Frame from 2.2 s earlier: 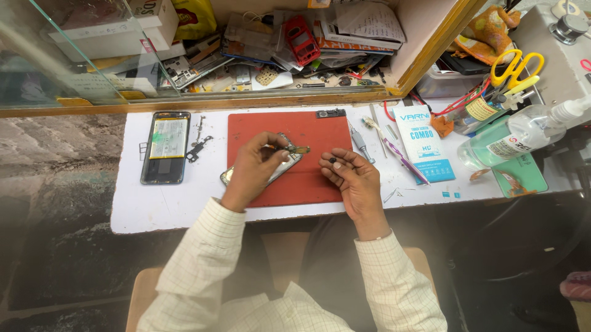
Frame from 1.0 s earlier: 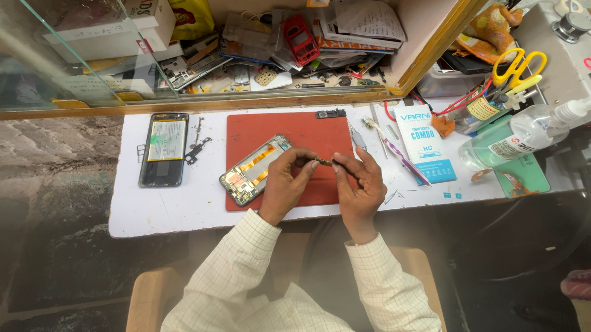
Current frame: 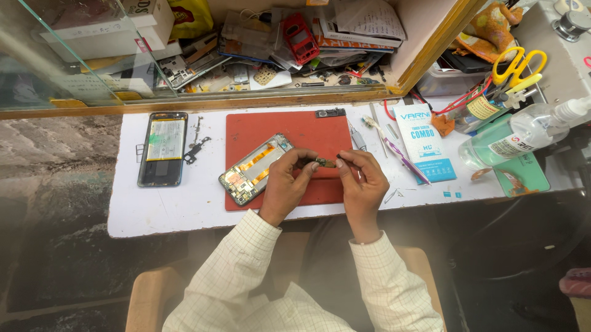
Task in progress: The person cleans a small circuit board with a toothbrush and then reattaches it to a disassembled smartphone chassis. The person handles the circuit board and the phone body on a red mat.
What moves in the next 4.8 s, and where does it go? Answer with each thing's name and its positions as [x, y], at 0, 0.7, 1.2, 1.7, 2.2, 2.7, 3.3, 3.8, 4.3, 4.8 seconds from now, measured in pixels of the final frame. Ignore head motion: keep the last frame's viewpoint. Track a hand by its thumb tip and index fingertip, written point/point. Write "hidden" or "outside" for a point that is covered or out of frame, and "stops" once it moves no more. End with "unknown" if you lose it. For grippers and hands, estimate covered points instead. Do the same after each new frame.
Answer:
small circuit board: [324, 162] [319, 162] [318, 162] [318, 163] [318, 169] [311, 171] [313, 176] stops
left hand: [316, 165]/[315, 156] [317, 168]/[319, 157] [320, 168]/[321, 160] [317, 167]/[317, 159] [317, 166]/[316, 163] [312, 164]/[311, 166] stops
right hand: [339, 163]/[341, 154] [330, 163]/[329, 155] [328, 165]/[329, 157] [329, 164]/[329, 157] [325, 163]/[326, 157] [319, 166]/[317, 158] [325, 165]/[321, 161] [324, 170]/[320, 165] stops

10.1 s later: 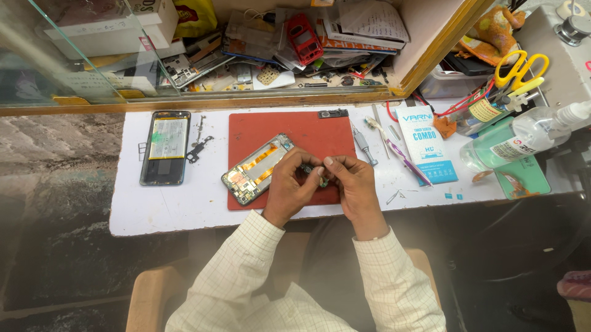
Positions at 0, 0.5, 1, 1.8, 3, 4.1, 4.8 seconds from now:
small circuit board: [322, 176] [320, 176] [319, 175] [321, 178] [322, 168] [316, 163] [320, 167]
left hand: [320, 170]/[317, 168] [318, 165]/[315, 167] [320, 167]/[316, 167] [322, 168]/[318, 169] [320, 170]/[320, 149] [319, 170]/[317, 148] [317, 168]/[319, 158]

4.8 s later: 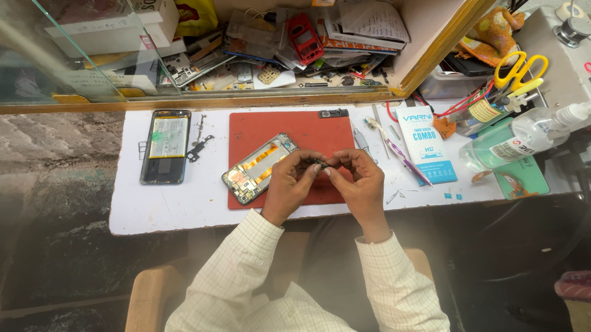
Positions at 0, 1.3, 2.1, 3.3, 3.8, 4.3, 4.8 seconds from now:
left hand: [318, 167]/[320, 158] [322, 165]/[320, 164] [316, 164]/[314, 164] stops
right hand: [328, 170]/[334, 154] [333, 161]/[326, 157] [324, 165]/[320, 158] stops

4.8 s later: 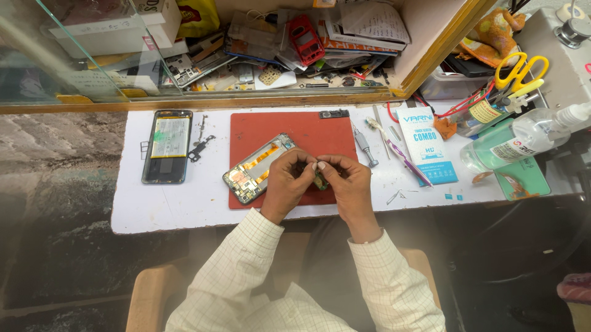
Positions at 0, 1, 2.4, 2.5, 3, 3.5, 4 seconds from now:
small circuit board: [319, 177] [323, 163] [312, 157] [311, 158] [316, 158] [318, 160] [320, 161]
left hand: [313, 165]/[314, 166] [321, 166]/[323, 160] [315, 161]/[312, 157] [314, 159]/[312, 156] [313, 160]/[312, 156] [314, 162]/[314, 158] [319, 166]/[322, 156]

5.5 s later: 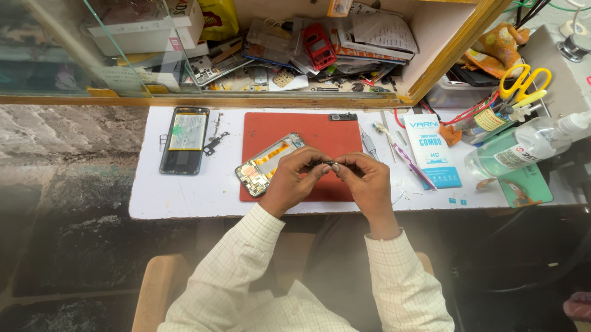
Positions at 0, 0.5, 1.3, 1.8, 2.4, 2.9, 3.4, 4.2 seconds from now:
small circuit board: [330, 163] [326, 164] [327, 168] [336, 170] [341, 166] [327, 163] [332, 165] [331, 161]
left hand: [329, 168]/[327, 163] [324, 168]/[325, 163] [316, 157]/[324, 156] [330, 172]/[330, 166] [328, 168]/[330, 161] stops

